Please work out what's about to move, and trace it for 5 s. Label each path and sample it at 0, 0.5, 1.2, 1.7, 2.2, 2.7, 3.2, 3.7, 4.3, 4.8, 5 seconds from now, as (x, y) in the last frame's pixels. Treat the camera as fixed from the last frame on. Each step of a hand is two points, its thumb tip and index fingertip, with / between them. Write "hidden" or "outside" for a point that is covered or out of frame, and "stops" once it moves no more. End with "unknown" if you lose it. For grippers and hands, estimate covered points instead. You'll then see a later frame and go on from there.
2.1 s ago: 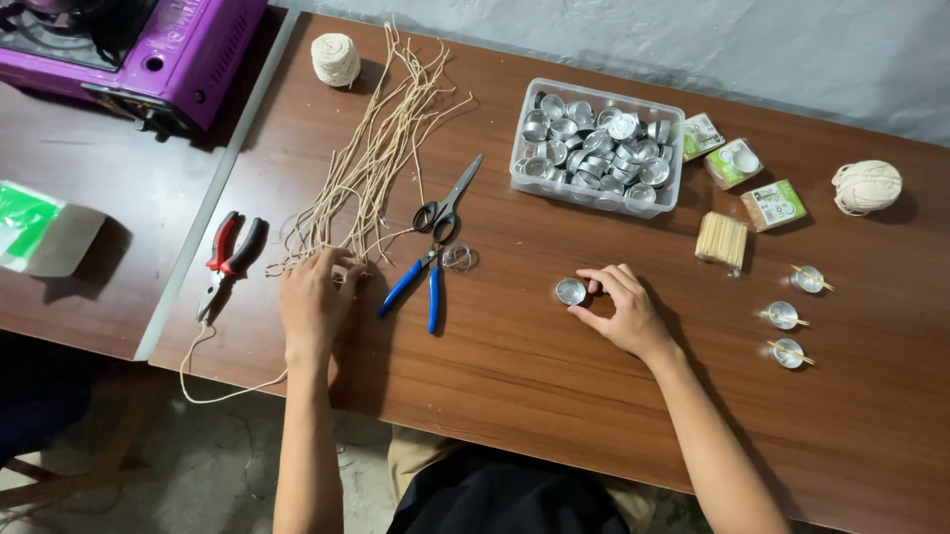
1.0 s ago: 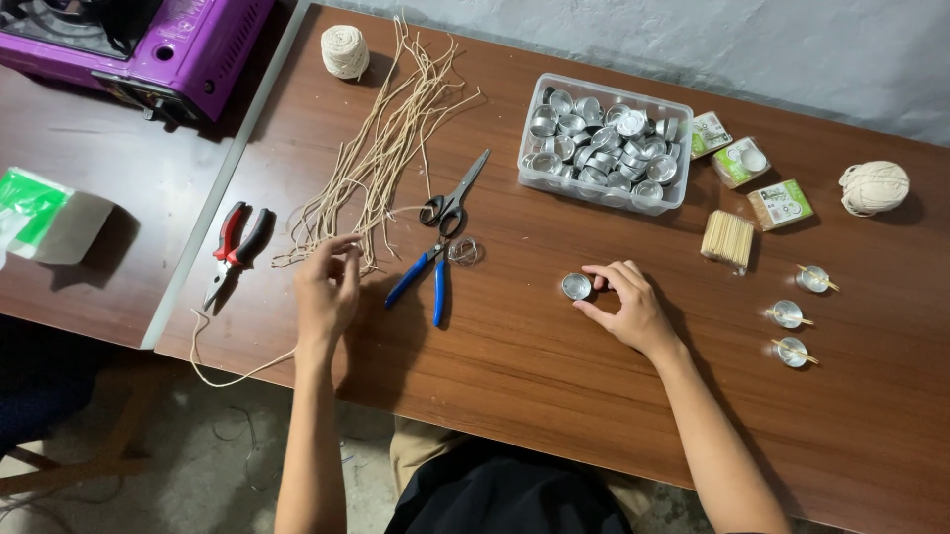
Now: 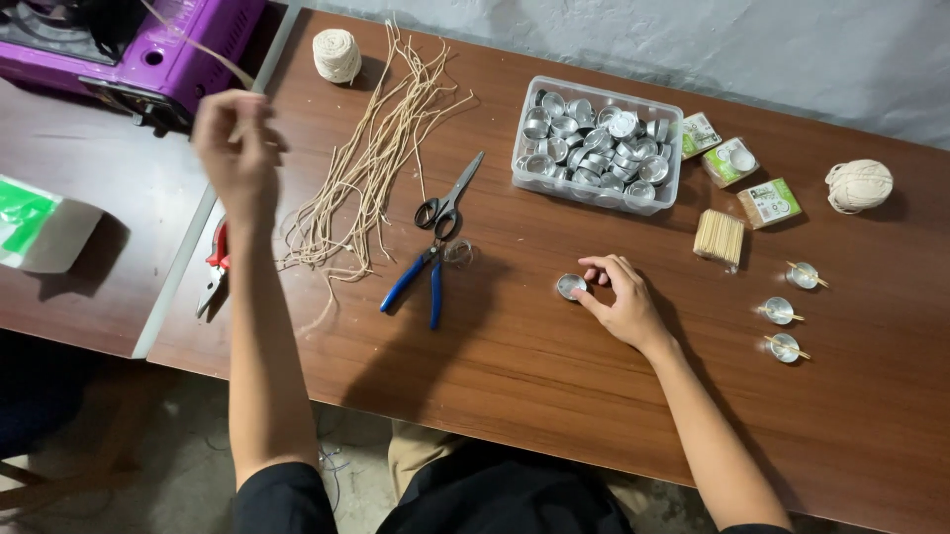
long cream wick string: (273, 230) (303, 262) (286, 249) (287, 258) (291, 261) (287, 259) (305, 254) stops
black-handled scissors: (448, 203) (448, 203) (451, 190) (464, 180) (476, 186) (482, 182) (536, 225) (509, 243) stops
left hand: (254, 98)/(260, 105) (395, 172)/(391, 173) (383, 183)/(389, 177) (398, 179)/(399, 180) (414, 186)/(426, 178) (433, 181)/(432, 180) (463, 192)/(464, 189) (482, 202)/(484, 195) (485, 210)/(489, 203) stops
right hand: (576, 292)/(580, 265) (552, 256)/(551, 243) (435, 218)/(433, 210) (446, 210)/(457, 207) (472, 218)/(490, 205) (479, 201)/(491, 189) (530, 262)/(524, 235) (509, 287)/(493, 258) (496, 286)/(491, 261) (489, 275)/(497, 276) (493, 279)/(492, 267)

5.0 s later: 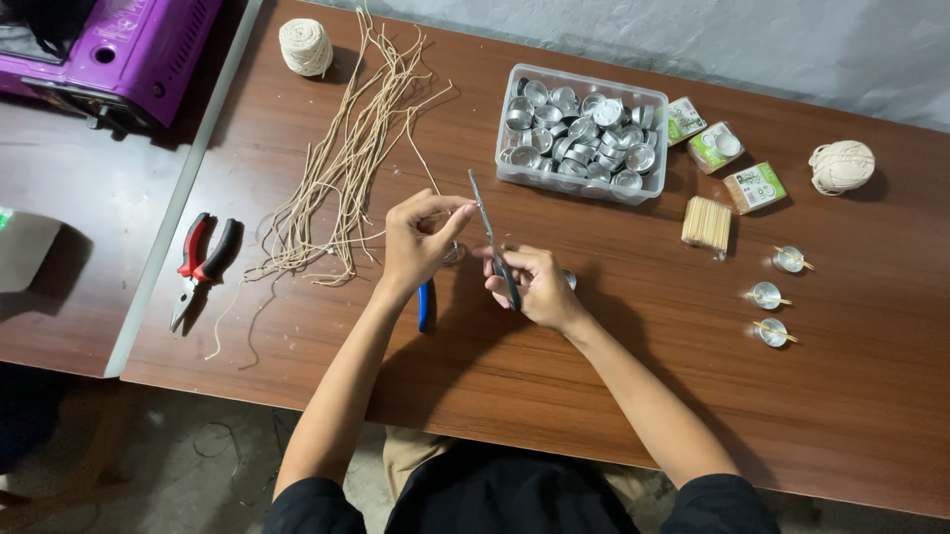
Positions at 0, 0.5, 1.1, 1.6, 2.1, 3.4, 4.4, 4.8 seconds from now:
long cream wick string: (282, 267) (263, 254) (264, 249) (273, 277) stops
short piece of wick: hidden (480, 237) (480, 237) (480, 237) (480, 237) (533, 248) (543, 253) (541, 254)
black-handled scissors: (494, 245) (526, 233) (567, 223) (574, 218) (580, 217) (589, 216) stops
left hand: (472, 213)/(475, 204) (403, 180)/(420, 171) (385, 142)/(364, 104) (378, 172)/(378, 162) (419, 191)/(415, 183) (524, 255)/(515, 247) (537, 256)/(531, 250) (533, 259)/(532, 247)
right hand: (481, 281)/(479, 268) (510, 257)/(515, 229) (592, 249)/(577, 217) (598, 246)/(591, 214) (603, 242)/(599, 213) (544, 252)/(546, 252) (724, 254)/(730, 255) (719, 253)/(728, 249)

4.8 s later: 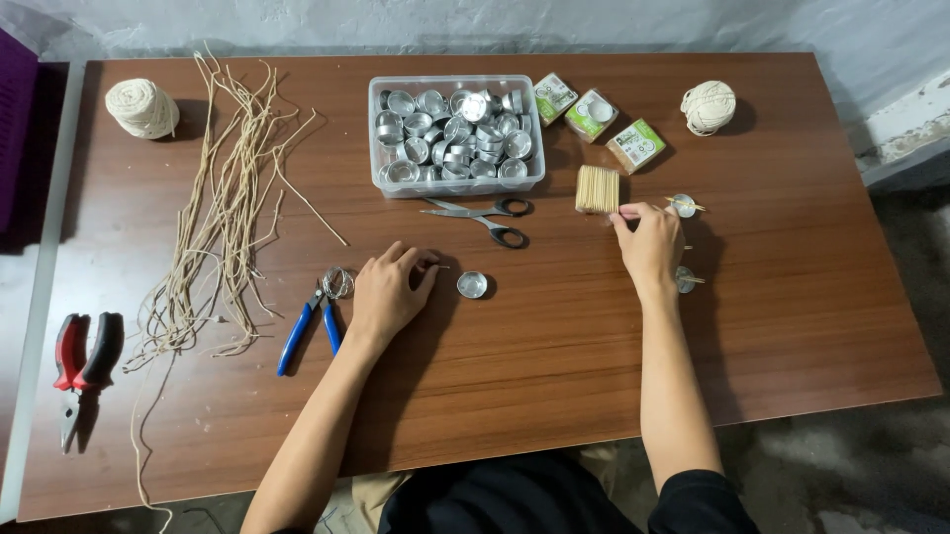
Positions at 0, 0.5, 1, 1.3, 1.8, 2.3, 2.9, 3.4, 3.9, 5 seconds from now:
short piece of wick: (441, 266) (440, 265) (440, 266) (440, 265) (441, 265) (441, 267) (446, 265) (471, 275) (476, 277) hidden
pair of wooden toothpicks: hidden hidden hidden (606, 188) (606, 198) (612, 220) (563, 230) (491, 280) (484, 278) (485, 265)
left hand: (434, 272)/(431, 261) (435, 271)/(431, 261) (435, 273)/(431, 261) (435, 273)/(431, 261) (437, 272)/(431, 260) (436, 273)/(432, 261) (445, 271)/(439, 256) (469, 278)/(465, 268) (476, 281)/(470, 268) (440, 272)/(430, 249)
right hand: (615, 219)/(623, 214) (624, 205)/(627, 203) (610, 204)/(618, 198) (605, 206)/(613, 204) (607, 217)/(610, 215) (613, 230)/(622, 232) (581, 242)/(588, 247) (498, 288)/(499, 283) (483, 281)/(480, 282) (497, 270)/(495, 268)

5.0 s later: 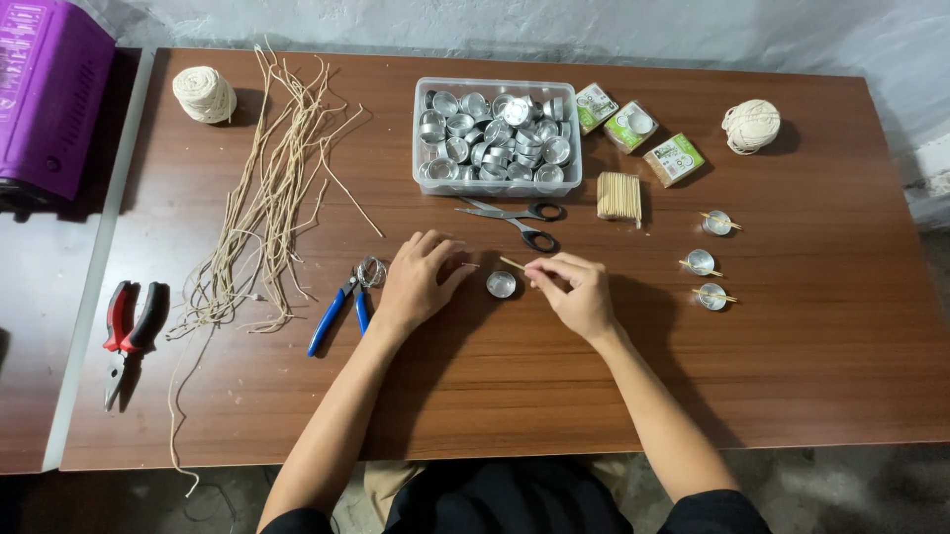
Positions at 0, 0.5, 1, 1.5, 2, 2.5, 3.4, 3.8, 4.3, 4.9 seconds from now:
short piece of wick: hidden (481, 261) (497, 258) (502, 274) stops
left hand: (471, 269)/(464, 246) (476, 260)/(474, 255) (496, 262)/(501, 253) (503, 273)/(506, 264) (507, 275)/(507, 269) (508, 275)/(509, 275) (504, 276)/(508, 279) (501, 274)/(507, 280) (504, 277)/(507, 291) (495, 282)/(495, 279)
right hand: (529, 272)/(527, 269) (526, 268)/(523, 262) (516, 276)/(514, 272) (513, 282)/(514, 276) (513, 285)/(517, 282) (517, 284)/(515, 282) (510, 288)/(509, 282) (503, 289)/(507, 277) (506, 285)/(509, 289) (518, 284)/(514, 286)

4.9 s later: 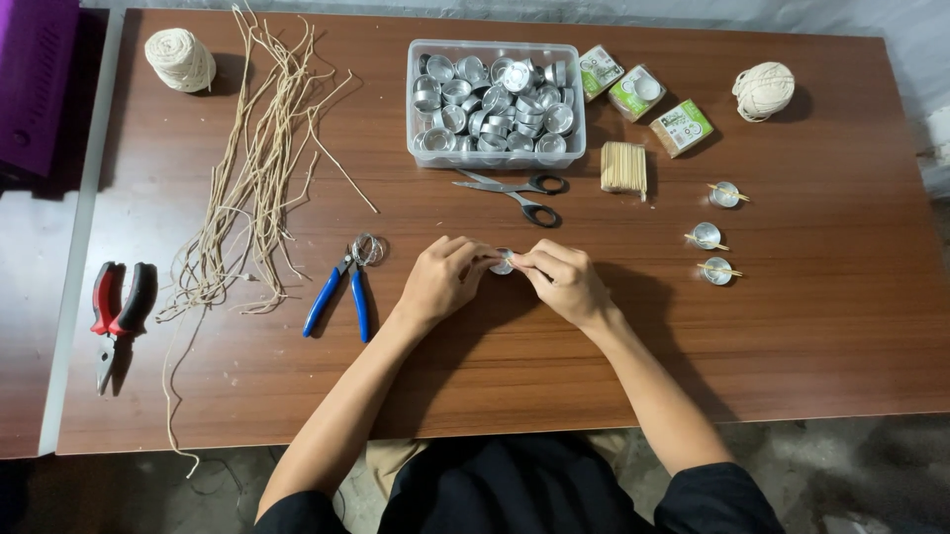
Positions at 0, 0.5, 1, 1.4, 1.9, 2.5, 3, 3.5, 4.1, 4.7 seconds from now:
short piece of wick: (503, 255) (504, 254) (503, 253) (499, 249) (513, 251) (543, 236) (542, 237) (540, 238) hidden hidden
pair of wooden toothpicks: (506, 257) (505, 254) (504, 253) (502, 248) (513, 250) (544, 237) stops
small coil of wire: (367, 249) (367, 249) (367, 249) (367, 249) (367, 249) (367, 249) (367, 249) (359, 251) (439, 230) (469, 243)
left hand: (494, 260)/(495, 257) (496, 259)/(497, 255) (495, 256)/(494, 250) (492, 253)/(492, 248) (500, 251)/(502, 245) (476, 242)/(475, 235) (452, 235)/(453, 228) (373, 267)/(356, 227) (445, 257)/(446, 210) (484, 266)/(475, 212)
right hand: (518, 262)/(514, 264) (515, 259)/(509, 256) (512, 252)/(503, 252) (509, 250)/(500, 248) (519, 249)/(516, 248) (551, 239)/(549, 237) (552, 241)/(548, 235) (552, 246)/(559, 232) (501, 240)/(499, 216) (490, 232)/(487, 229)

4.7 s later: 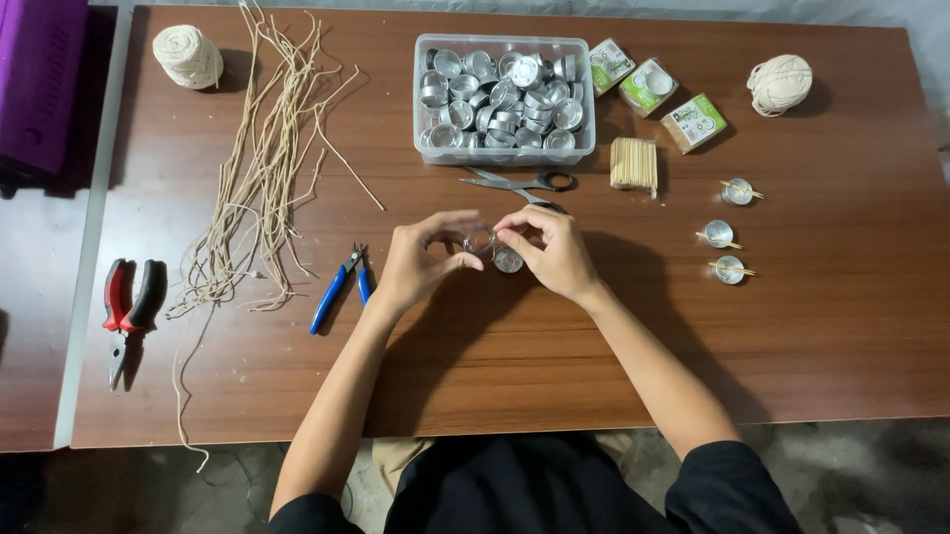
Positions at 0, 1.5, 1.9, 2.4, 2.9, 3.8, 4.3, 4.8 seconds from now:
left hand: (492, 265)/(483, 211) (478, 247)/(496, 224) (478, 246)/(494, 222) (472, 241)/(494, 226) (486, 256)/(494, 221) (476, 239)/(479, 212) (472, 237)/(473, 205) (489, 242)/(481, 211)
right hand: (498, 231)/(495, 227) (504, 229)/(504, 232) (502, 235)/(501, 239) (504, 236)/(501, 241) (509, 229)/(506, 233) (484, 261)/(494, 257) (496, 250)/(493, 250) (493, 249)/(498, 251)

